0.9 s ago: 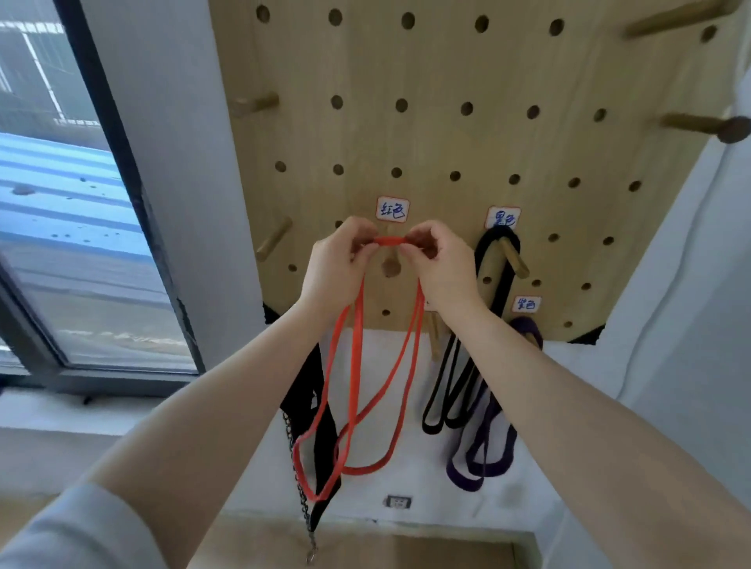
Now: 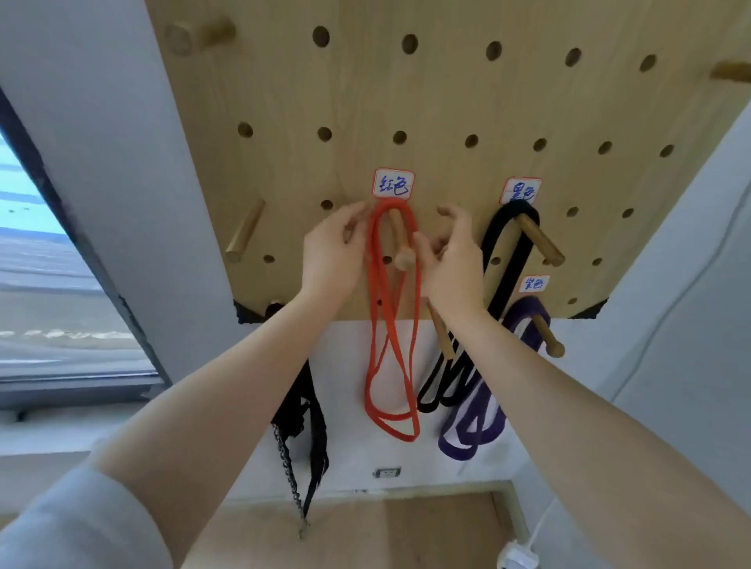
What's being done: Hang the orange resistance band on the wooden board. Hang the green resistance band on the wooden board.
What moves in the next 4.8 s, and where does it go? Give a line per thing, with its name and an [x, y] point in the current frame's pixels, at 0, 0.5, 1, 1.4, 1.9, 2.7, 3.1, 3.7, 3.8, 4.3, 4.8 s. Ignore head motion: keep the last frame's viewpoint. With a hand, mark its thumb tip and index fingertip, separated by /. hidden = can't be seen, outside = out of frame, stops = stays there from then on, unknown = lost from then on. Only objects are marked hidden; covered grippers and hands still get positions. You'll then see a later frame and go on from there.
green resistance band: hidden outside outside outside outside [405, 500] [434, 445] [412, 388] [408, 391] stops
left hand: [359, 223]/[369, 202] outside outside outside outside [358, 522]/[354, 476] [461, 389]/[457, 365] [437, 314]/[434, 298] [429, 321]/[421, 303] [402, 357]/[386, 343] [414, 397]/[403, 386]
right hand: [418, 230]/[430, 209] [332, 548]/[332, 553] outside outside outside [361, 515]/[367, 482] [469, 389]/[467, 369] [449, 309]/[447, 292] [447, 318]/[448, 306] [429, 372]/[435, 357] [439, 412]/[439, 381]

